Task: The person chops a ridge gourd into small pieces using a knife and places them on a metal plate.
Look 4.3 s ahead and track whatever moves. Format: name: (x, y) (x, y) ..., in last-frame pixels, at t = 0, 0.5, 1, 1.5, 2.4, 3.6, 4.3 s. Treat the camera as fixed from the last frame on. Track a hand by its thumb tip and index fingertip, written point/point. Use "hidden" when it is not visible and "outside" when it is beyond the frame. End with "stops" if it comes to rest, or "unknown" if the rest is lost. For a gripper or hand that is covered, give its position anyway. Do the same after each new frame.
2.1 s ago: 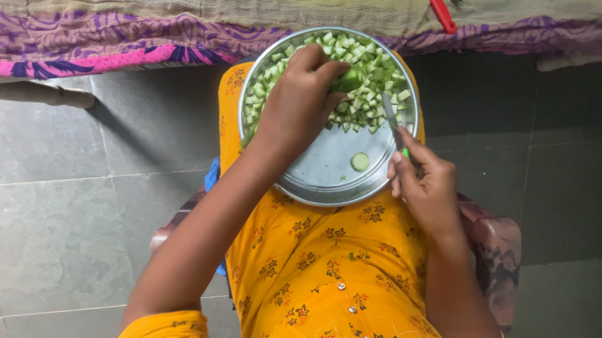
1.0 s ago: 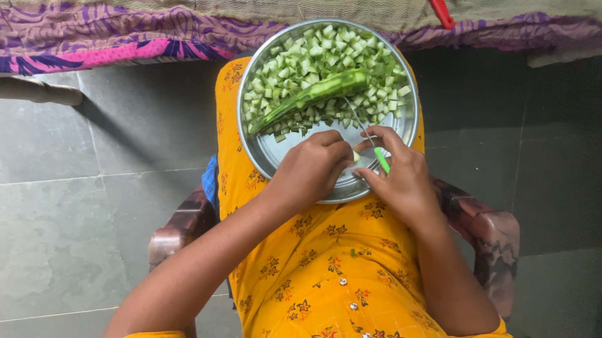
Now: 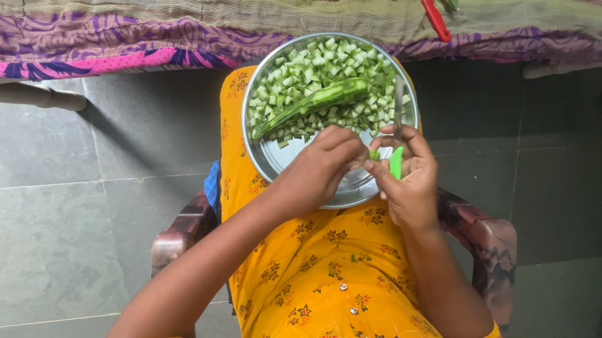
green-handled knife: (398, 136) (394, 136) (361, 156) (366, 171) (358, 173) (383, 172) (360, 171)
round gourd slice: (373, 155) (364, 157) (330, 166) (331, 167) (334, 158) (336, 157) (337, 153)
left hand: (355, 166)/(361, 156) (288, 116)/(274, 105) (304, 124)/(304, 118) (328, 180)/(326, 156) (336, 169)/(323, 160) (336, 172)/(324, 145) (333, 161)/(321, 159)
right hand: (366, 163)/(386, 130) (364, 165)/(381, 128) (347, 165)/(346, 141) (376, 185)/(367, 164) (369, 190)/(358, 167) (391, 184)/(382, 167) (370, 189)/(360, 168)

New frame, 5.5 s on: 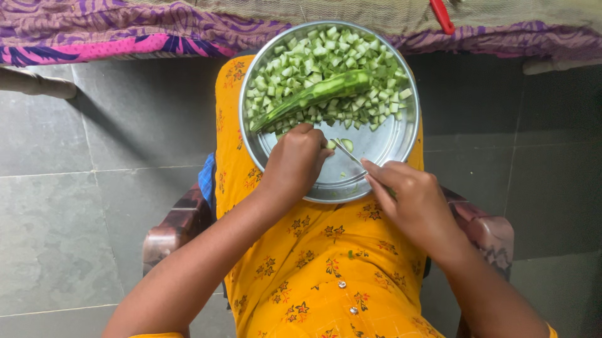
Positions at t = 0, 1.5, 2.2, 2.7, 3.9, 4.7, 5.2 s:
green-handled knife: (361, 164) (389, 157) (391, 156) (395, 152) (367, 165) (386, 166) (361, 164)
left hand: (330, 153)/(320, 149) (326, 151)/(339, 128) (308, 145)/(318, 130) (337, 163)/(343, 156) (335, 152)/(329, 144) stops
right hand: (369, 183)/(362, 161) (403, 175)/(395, 155) (398, 169)/(392, 148) (401, 165)/(396, 145) (377, 182)/(366, 159) (395, 182)/(387, 162) (372, 183)/(363, 160)

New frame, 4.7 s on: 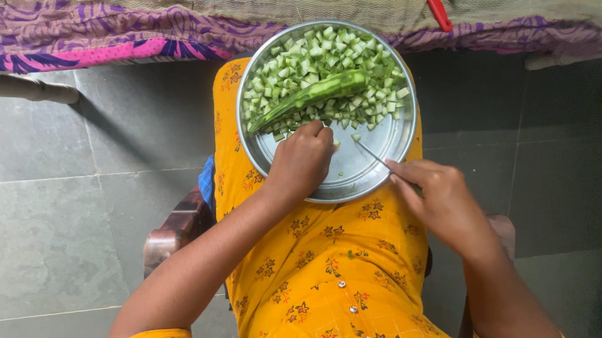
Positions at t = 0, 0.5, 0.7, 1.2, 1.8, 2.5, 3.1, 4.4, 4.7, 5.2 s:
green-handled knife: (386, 165) (360, 163) (360, 163) (362, 165) (396, 148) (395, 135) (374, 140) (371, 145) (361, 153) (363, 160)
long peeled ridge gourd: (307, 96) (307, 96) (307, 96) (307, 96) (307, 96) (305, 93) (303, 93) (296, 160) (306, 154) (299, 164)
left hand: (334, 148)/(324, 147) (334, 148)/(324, 147) (334, 148)/(324, 146) (332, 148)/(323, 146) (323, 136)/(340, 116) (280, 113)/(297, 84) (288, 116)/(299, 84) (294, 177)/(292, 150) (330, 160)/(310, 128) (330, 165)/(311, 145)
right hand: (394, 181)/(386, 161) (372, 183)/(362, 160) (370, 183)/(361, 160) (374, 184)/(363, 162) (403, 165)/(397, 145) (403, 151)/(393, 128) (376, 152)/(363, 128) (379, 170)/(373, 138) (370, 169)/(363, 147) (375, 181)/(366, 152)

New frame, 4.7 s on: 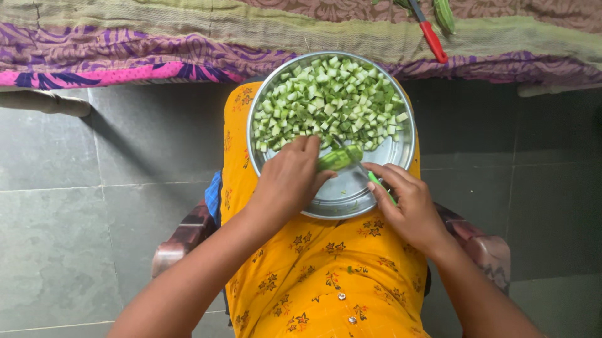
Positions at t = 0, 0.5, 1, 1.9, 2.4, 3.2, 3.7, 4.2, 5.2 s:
green-handled knife: (363, 169) (365, 175) (374, 182) (370, 183) (367, 180) (365, 183) (369, 186) (383, 194) (387, 164)
long peeled ridge gourd: (310, 169) (303, 178) (305, 180) (304, 180) (304, 178) (304, 178) (302, 177) (302, 181) (302, 117)
round gourd slice: hidden hidden hidden hidden hidden hidden (348, 159) (347, 141) (347, 141)
left hand: (334, 175)/(316, 145) (334, 180)/(316, 161) (335, 184)/(329, 160) (334, 186)/(330, 163) (333, 184)/(328, 165) (334, 184)/(326, 163) (334, 182)/(325, 161) (334, 184)/(326, 155) (322, 132)/(327, 97)
right hand: (371, 184)/(365, 163) (376, 195)/(367, 168) (384, 200)/(373, 174) (379, 202)/(368, 175) (376, 200)/(366, 174) (372, 198)/(363, 179) (382, 204)/(373, 185) (399, 211)/(383, 190) (393, 180)/(386, 160)

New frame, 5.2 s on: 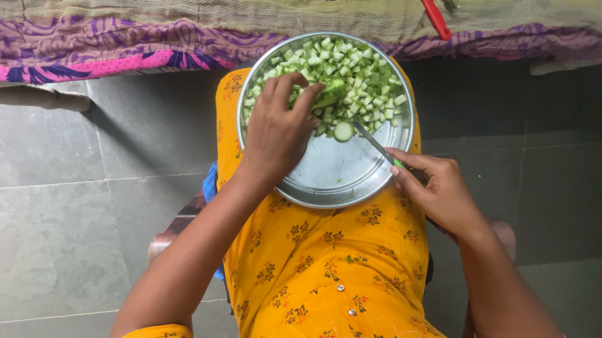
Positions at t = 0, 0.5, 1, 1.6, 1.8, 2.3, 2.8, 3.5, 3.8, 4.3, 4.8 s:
green-handled knife: (387, 155) (387, 155) (386, 155) (398, 141) (396, 142) (379, 171) (377, 168) (357, 171) stops
round gourd slice: (343, 131) (343, 131) (343, 131) (346, 134) (342, 152) (344, 152) (329, 152) stops
left hand: (317, 123)/(321, 85) (308, 113)/(303, 106) (197, 76)/(158, 22) (328, 143)/(341, 125) (339, 162)/(335, 142) (346, 162)/(330, 148) (331, 161)/(316, 146) (332, 164)/(318, 154) stops
right hand: (393, 171)/(385, 150) (394, 173)/(385, 150) (395, 173)/(386, 150) (402, 161)/(400, 136) (399, 162)/(397, 137) (389, 188)/(376, 163) (393, 180)/(382, 158) (369, 191)/(357, 165) (369, 190)/(358, 165) (363, 190)/(354, 166) (363, 189)/(356, 167)

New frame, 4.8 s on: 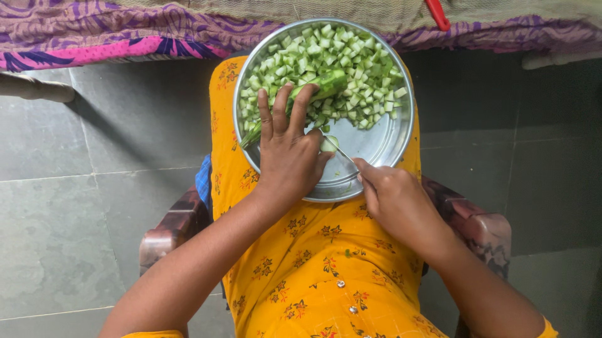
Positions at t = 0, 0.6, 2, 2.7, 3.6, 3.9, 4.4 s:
green-handled knife: (352, 161) (367, 176) (354, 166) (371, 162) (346, 161) (346, 163) (367, 165)
left hand: (330, 157)/(313, 147) (325, 150)/(308, 138) (328, 158)/(312, 149) (322, 155)/(308, 142) (322, 150)/(308, 142) stops
right hand: (362, 181)/(355, 159) (382, 195)/(371, 175) (364, 184)/(354, 162) (383, 181)/(373, 156) (359, 185)/(348, 154) (362, 188)/(352, 160) (385, 187)/(372, 158)

